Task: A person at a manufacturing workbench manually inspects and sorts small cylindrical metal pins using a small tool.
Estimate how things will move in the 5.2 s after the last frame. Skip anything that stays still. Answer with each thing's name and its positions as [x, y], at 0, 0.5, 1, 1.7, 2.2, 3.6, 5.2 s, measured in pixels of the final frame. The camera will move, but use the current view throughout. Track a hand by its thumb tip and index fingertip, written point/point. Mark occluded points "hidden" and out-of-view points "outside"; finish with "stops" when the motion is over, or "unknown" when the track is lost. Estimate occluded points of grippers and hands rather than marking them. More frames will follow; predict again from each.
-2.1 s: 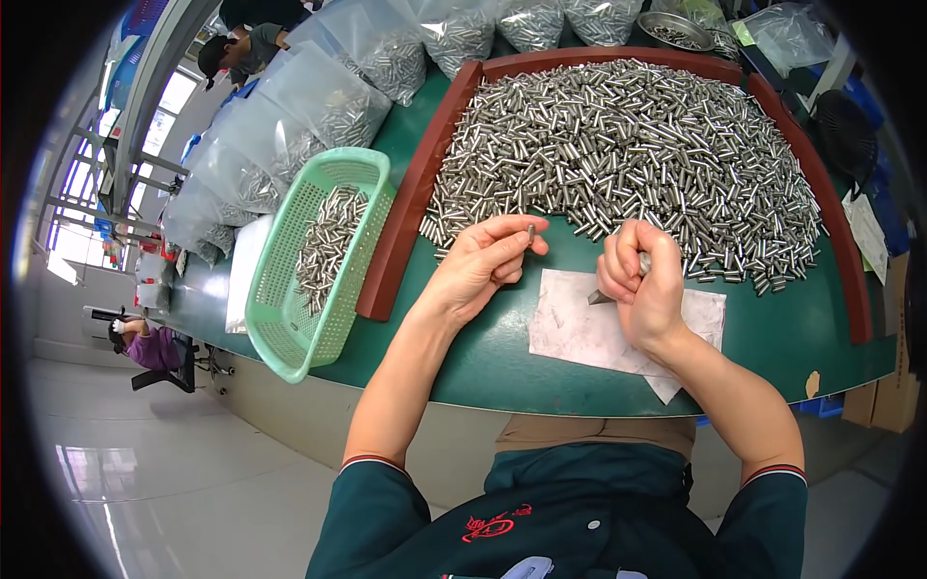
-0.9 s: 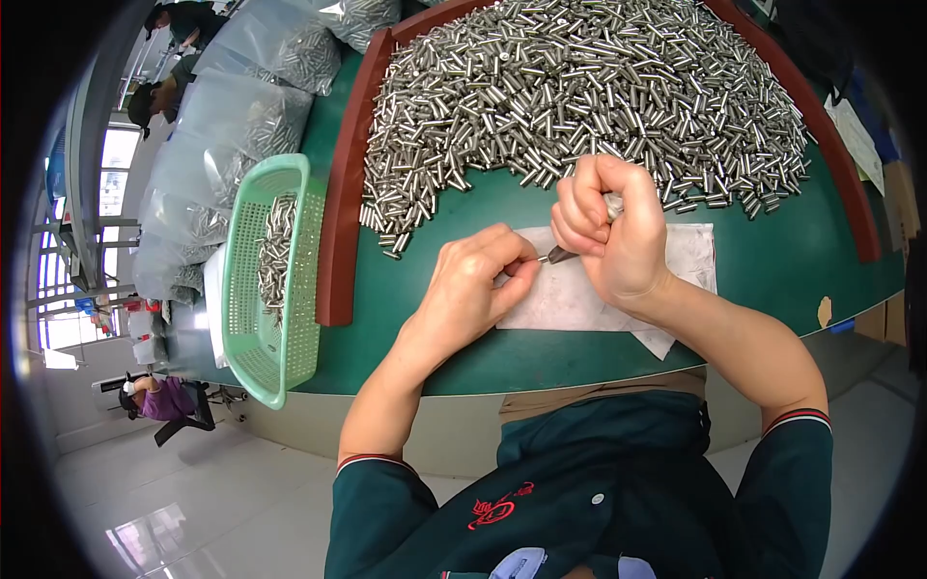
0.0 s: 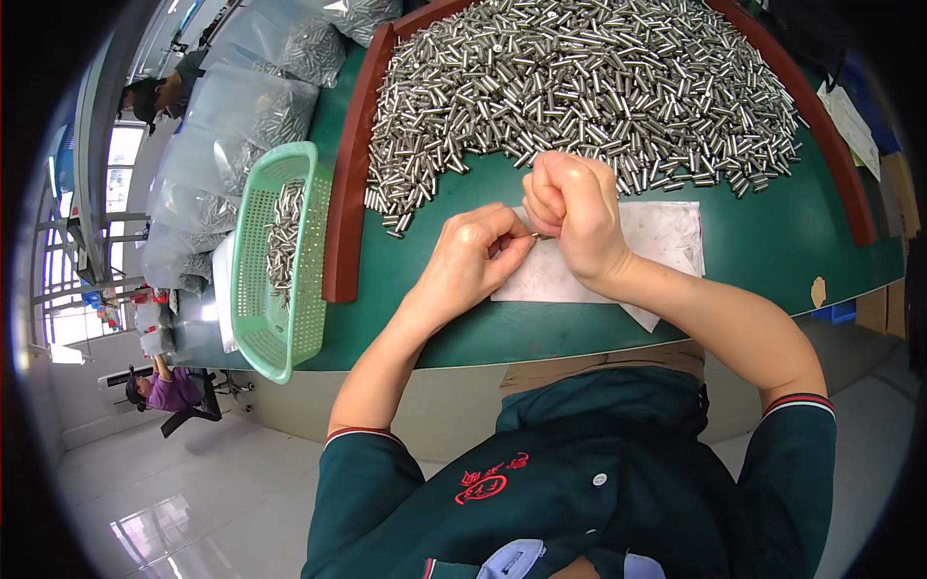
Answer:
small metal scraper tool: [558, 224] [569, 206] [575, 199] [571, 213] [569, 211] [575, 200] [574, 196]
small cylindrical metal pin: [535, 236] [508, 209] [463, 191] hidden hidden hidden hidden
left hand: [521, 242]/[511, 242] [501, 214]/[501, 219] [445, 178]/[468, 178] [453, 174]/[453, 167] [461, 183]/[455, 177] [460, 173]/[480, 179] [475, 180]/[469, 173]
right hand: [546, 162]/[559, 213] [562, 150]/[586, 197] [569, 142]/[592, 192] [563, 160]/[585, 209] [565, 153]/[583, 201] [571, 136]/[587, 184] [576, 128]/[587, 174]

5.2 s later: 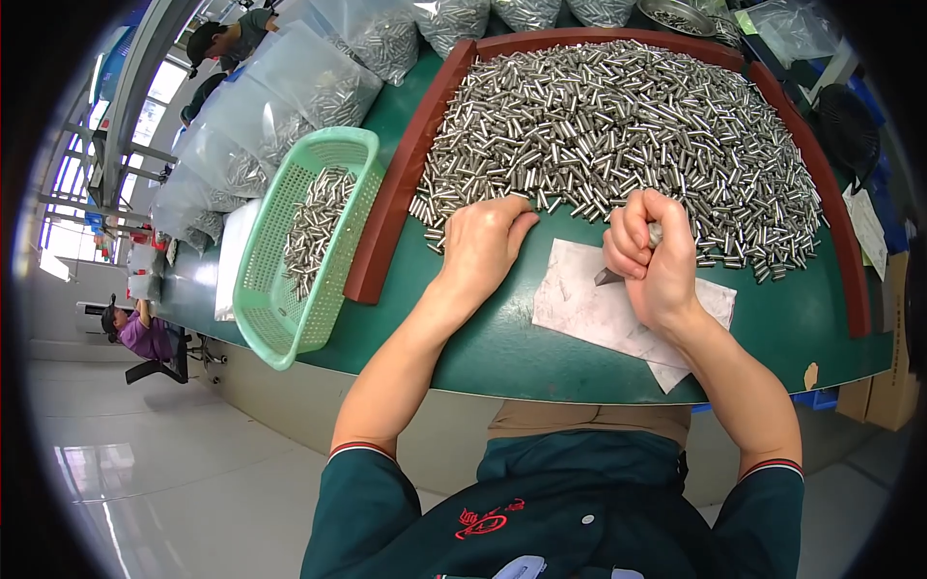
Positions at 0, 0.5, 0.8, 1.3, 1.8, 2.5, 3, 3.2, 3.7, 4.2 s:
small metal scraper tool: [627, 258] [628, 258] [627, 258] [628, 259] [628, 266] [626, 274] [615, 277] [620, 271] stops
small cylindrical metal pin: hidden [542, 226] [541, 229] [578, 276] [581, 283] [584, 284] [583, 278] [541, 223] hidden hidden
left hand: [527, 218]/[523, 211] [532, 231]/[538, 224] [534, 234]/[543, 228] [563, 281]/[559, 276] [568, 287]/[562, 283] [570, 289]/[563, 285] [568, 280]/[561, 280] [530, 221]/[533, 234] [536, 202]/[514, 215] [531, 209]/[518, 217]
right hand: [643, 197]/[643, 240] [642, 199]/[643, 239] [640, 198]/[643, 239] [642, 201]/[643, 242] [647, 214]/[646, 256] [633, 223]/[630, 273] [626, 215]/[629, 262] [633, 213]/[639, 260] [633, 214]/[640, 258] [632, 222]/[640, 262]

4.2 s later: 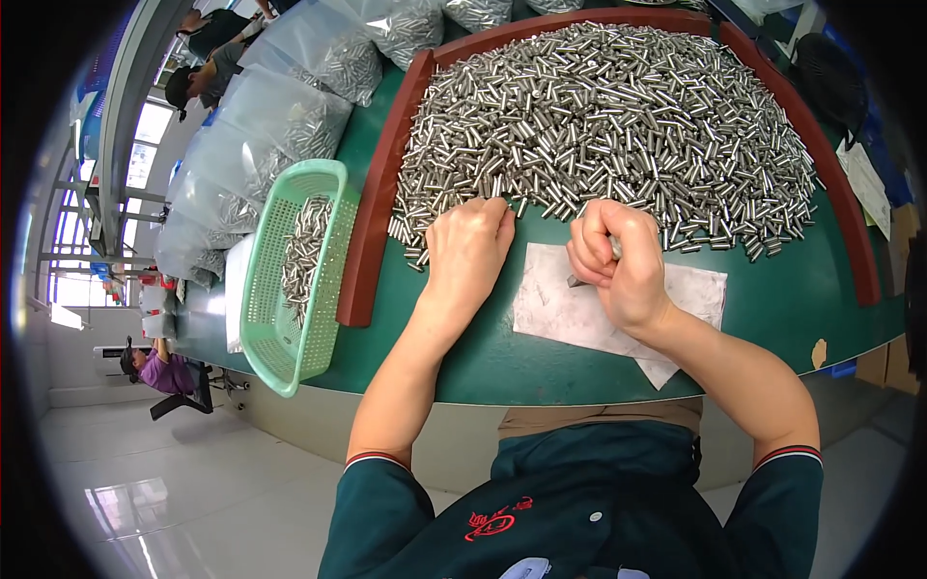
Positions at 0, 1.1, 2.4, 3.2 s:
small cylindrical metal pin: hidden [513, 218] [511, 205] [476, 220]
left hand: [502, 214]/[491, 224] [512, 225]/[506, 215] [494, 199]/[518, 201] [472, 190]/[487, 222]
right hand: [598, 216]/[611, 258] [600, 203]/[610, 247] [606, 200]/[613, 245] [608, 199]/[615, 241]

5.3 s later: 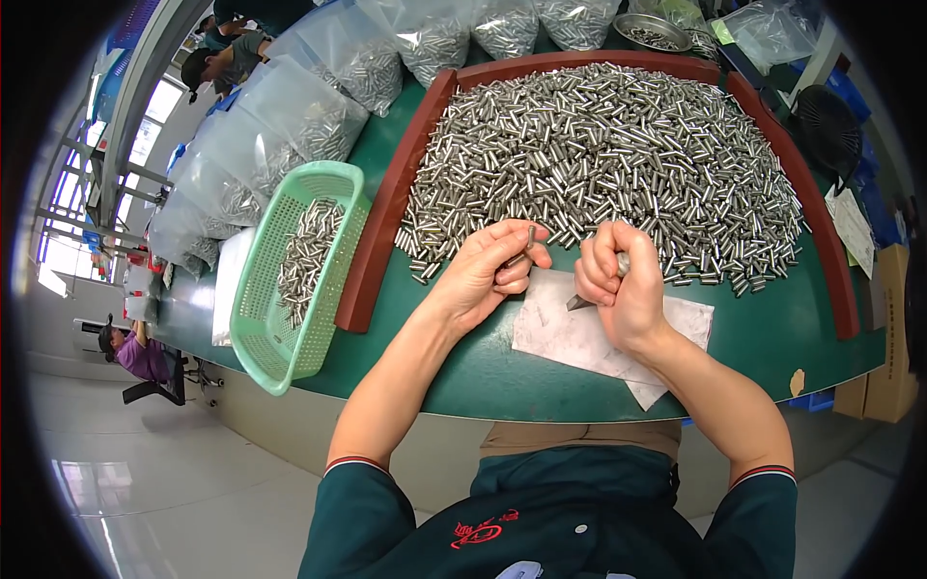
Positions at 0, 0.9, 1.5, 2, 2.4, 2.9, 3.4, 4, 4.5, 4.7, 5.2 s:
small metal scraper tool: [597, 285] [592, 287] [585, 290] [586, 288] [586, 286] [592, 304] [693, 577] outside outside outside outside
small cylindrical metal pin: [530, 236] [553, 302] [555, 303] [558, 284] [523, 239] hidden hidden hidden hidden hidden hidden
left hand: [523, 232]/[538, 236] [548, 307]/[534, 301] [546, 309]/[531, 305] [547, 284]/[538, 287] [509, 228]/[526, 237] [339, 197]/[306, 176] [424, 194]/[418, 186] [514, 276]/[502, 262] [493, 252]/[486, 246] [514, 233]/[510, 228] [537, 244]/[509, 235]
right hand: [609, 229]/[610, 271] [617, 231]/[614, 276] [598, 239]/[598, 285] [599, 241]/[602, 284] [602, 234]/[604, 277] [614, 263]/[620, 304] unknown

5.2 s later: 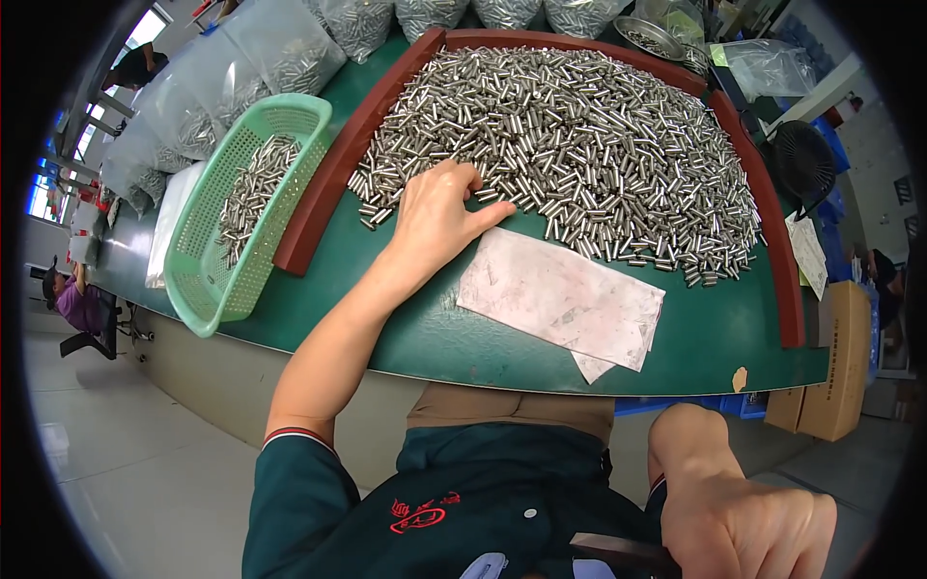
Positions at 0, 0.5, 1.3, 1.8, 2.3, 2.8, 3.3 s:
small metal scraper tool: [652, 554] [653, 558] [642, 575] [653, 544] [612, 262] [601, 272] [594, 270]
left hand: [496, 206]/[468, 193] [485, 204]/[475, 195] [478, 200]/[471, 198] [486, 188]/[484, 183] [466, 167]/[486, 174] [471, 169]/[497, 178] [486, 188]/[502, 180]
right hand: outside outside outside outside [590, 246]/[602, 280] [574, 259]/[589, 293] [562, 257]/[578, 289]

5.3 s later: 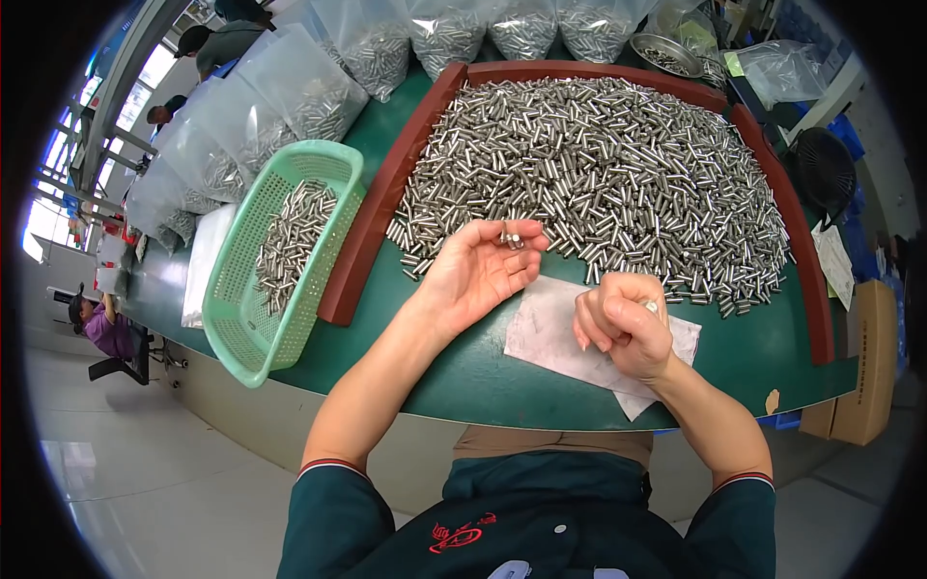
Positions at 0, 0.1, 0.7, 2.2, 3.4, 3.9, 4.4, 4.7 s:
small metal scraper tool: hidden hidden [624, 302] [615, 302] [608, 300] stops
small bunch of metal pins: [511, 239] [508, 251] [555, 309] [562, 315] [505, 241] hidden hidden hidden
left hand: [498, 222]/[530, 230] [508, 229]/[529, 247] [548, 315]/[541, 306] [549, 319]/[540, 317] [493, 225]/[516, 224] [499, 240]/[494, 236] [509, 229]/[512, 236] [512, 234]/[515, 235]

